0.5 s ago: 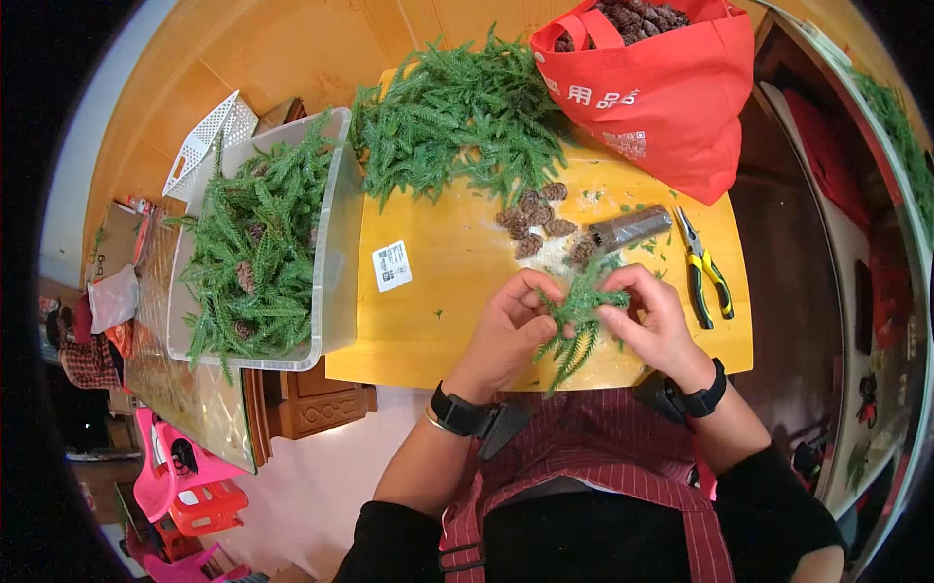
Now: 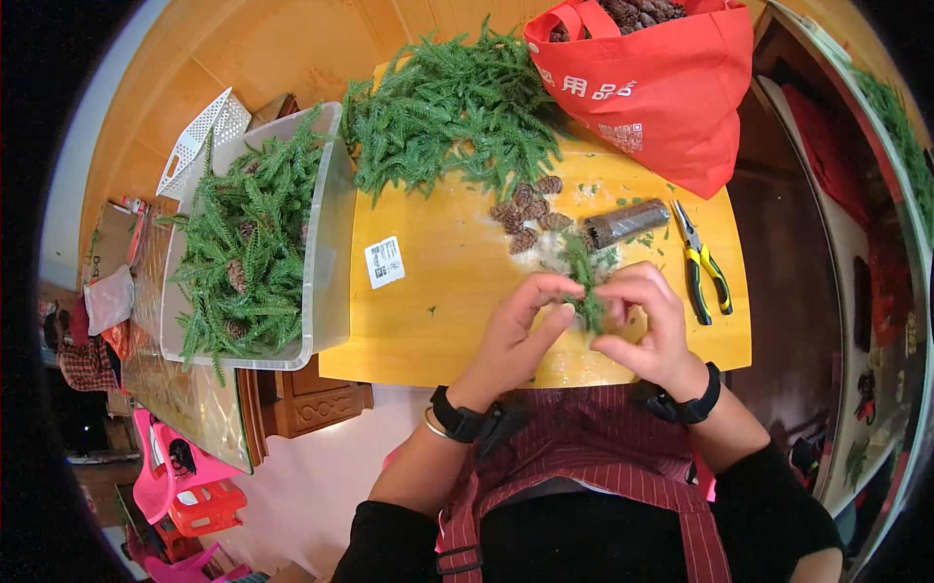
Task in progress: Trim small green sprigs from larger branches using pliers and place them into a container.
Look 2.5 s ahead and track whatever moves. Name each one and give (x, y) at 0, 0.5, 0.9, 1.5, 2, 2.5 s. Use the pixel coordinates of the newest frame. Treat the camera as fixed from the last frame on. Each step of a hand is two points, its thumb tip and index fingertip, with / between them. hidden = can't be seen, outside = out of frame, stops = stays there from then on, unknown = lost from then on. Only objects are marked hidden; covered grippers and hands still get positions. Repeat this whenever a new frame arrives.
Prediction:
left hand: (569, 316)/(572, 289) (556, 297)/(545, 255) (565, 311)/(556, 292) (563, 305)/(545, 295) (561, 305)/(552, 284) (565, 306)/(577, 278)
right hand: (599, 330)/(607, 293) (607, 308)/(610, 292) (588, 327)/(604, 276) (606, 306)/(614, 298) stops

